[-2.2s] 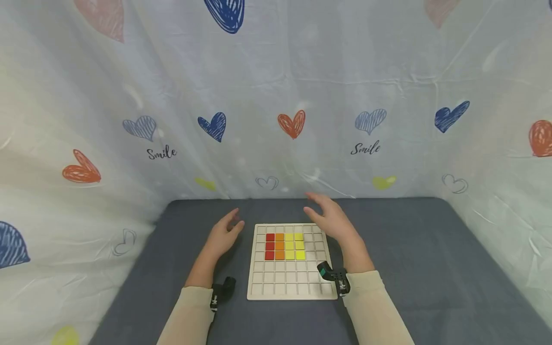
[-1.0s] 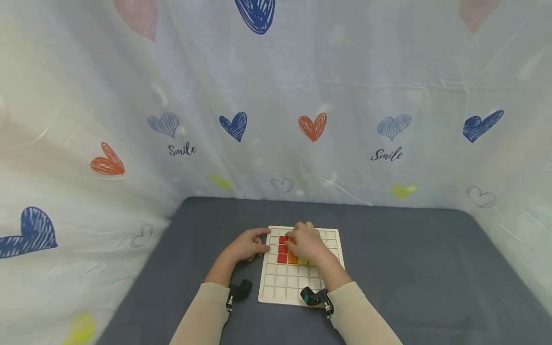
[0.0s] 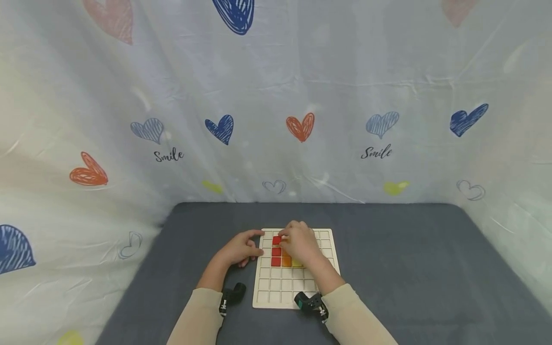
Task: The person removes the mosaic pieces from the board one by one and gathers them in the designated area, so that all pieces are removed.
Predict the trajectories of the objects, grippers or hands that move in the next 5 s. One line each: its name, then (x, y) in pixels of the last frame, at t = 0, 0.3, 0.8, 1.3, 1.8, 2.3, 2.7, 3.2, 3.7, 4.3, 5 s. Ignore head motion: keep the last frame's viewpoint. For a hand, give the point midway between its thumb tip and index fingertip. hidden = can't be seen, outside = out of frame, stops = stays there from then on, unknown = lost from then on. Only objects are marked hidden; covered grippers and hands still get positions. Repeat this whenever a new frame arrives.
red square mosaic tile: (277, 240) (281, 234) (295, 227) (313, 223) (330, 227) (340, 239) (339, 243) stops
right hand: (277, 240) (281, 235) (296, 228) (314, 224) (331, 227) (342, 239) (342, 245) (339, 231) (319, 226) (290, 240) (287, 244)

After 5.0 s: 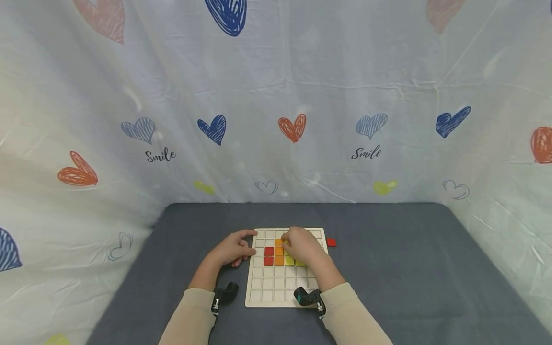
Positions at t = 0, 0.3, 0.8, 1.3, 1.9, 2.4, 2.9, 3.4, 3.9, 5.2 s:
orange square mosaic tile: (279, 242) (279, 242) (281, 236) (295, 226) (320, 220) (342, 227) (343, 241) stops
right hand: (279, 243) (280, 243) (282, 237) (297, 227) (322, 220) (344, 227) (347, 242) (347, 239) (340, 224) (289, 245)

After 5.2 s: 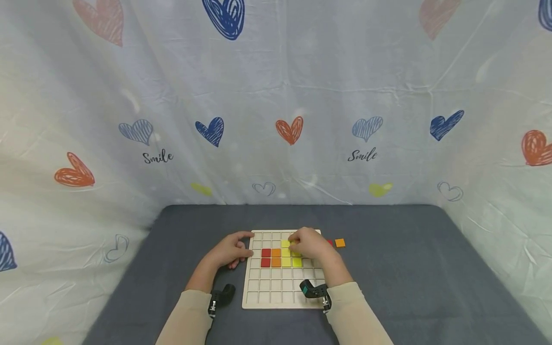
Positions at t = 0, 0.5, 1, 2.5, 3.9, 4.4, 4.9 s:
yellow square mosaic tile: (285, 244) (286, 242) (286, 234) (339, 220) (353, 243) stops
right hand: (286, 246) (285, 243) (288, 237) (342, 221) (352, 233) (329, 222) (306, 231)

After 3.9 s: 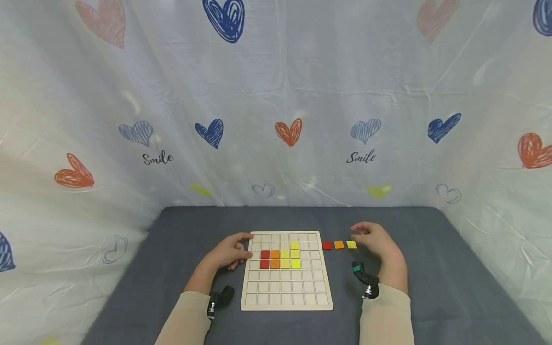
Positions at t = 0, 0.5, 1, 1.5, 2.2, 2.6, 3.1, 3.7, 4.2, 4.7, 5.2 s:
yellow square mosaic tile: (294, 245) (294, 245) (294, 245) (294, 245) (294, 238) (307, 228) (332, 224) (358, 231) (367, 239) (365, 243) (365, 244)
right hand: (351, 234) (328, 224) (305, 232) (296, 244) (296, 238) (310, 229) (336, 223) (361, 232) (371, 240) (370, 242) (359, 227)

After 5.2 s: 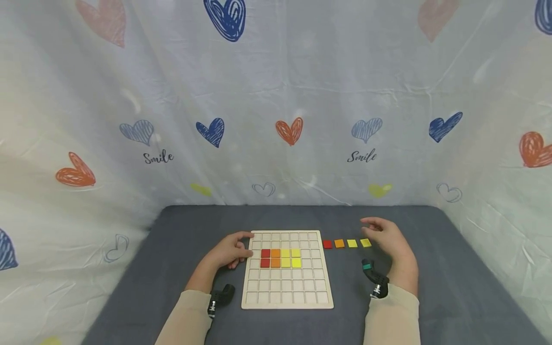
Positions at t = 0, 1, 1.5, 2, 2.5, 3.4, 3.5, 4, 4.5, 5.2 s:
red square mosaic tile: (266, 253) (266, 253) (266, 253) (266, 253) (264, 248) (285, 237) (292, 236) (318, 235) (331, 246) (330, 256)
right hand: (360, 226) (293, 228) (269, 248) (266, 255) (265, 248) (286, 239) (292, 238) (319, 237) (334, 246) (331, 257)

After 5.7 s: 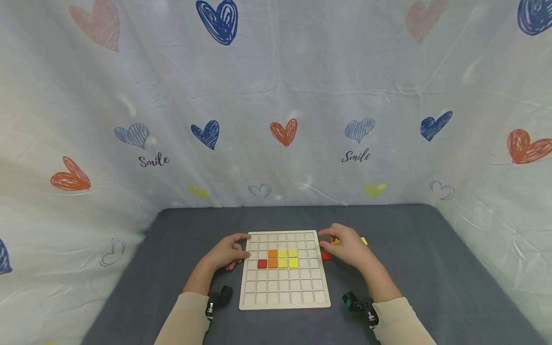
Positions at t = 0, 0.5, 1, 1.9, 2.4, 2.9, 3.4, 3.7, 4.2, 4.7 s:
orange square mosaic tile: (273, 254) (273, 254) (273, 254) (273, 254) (271, 252) (273, 251) (290, 245) (300, 241) (324, 234) (339, 246)
right hand: (318, 241) (298, 244) (279, 250) (272, 254) (272, 254) (274, 252) (290, 247) (301, 242) (325, 236) (341, 248)

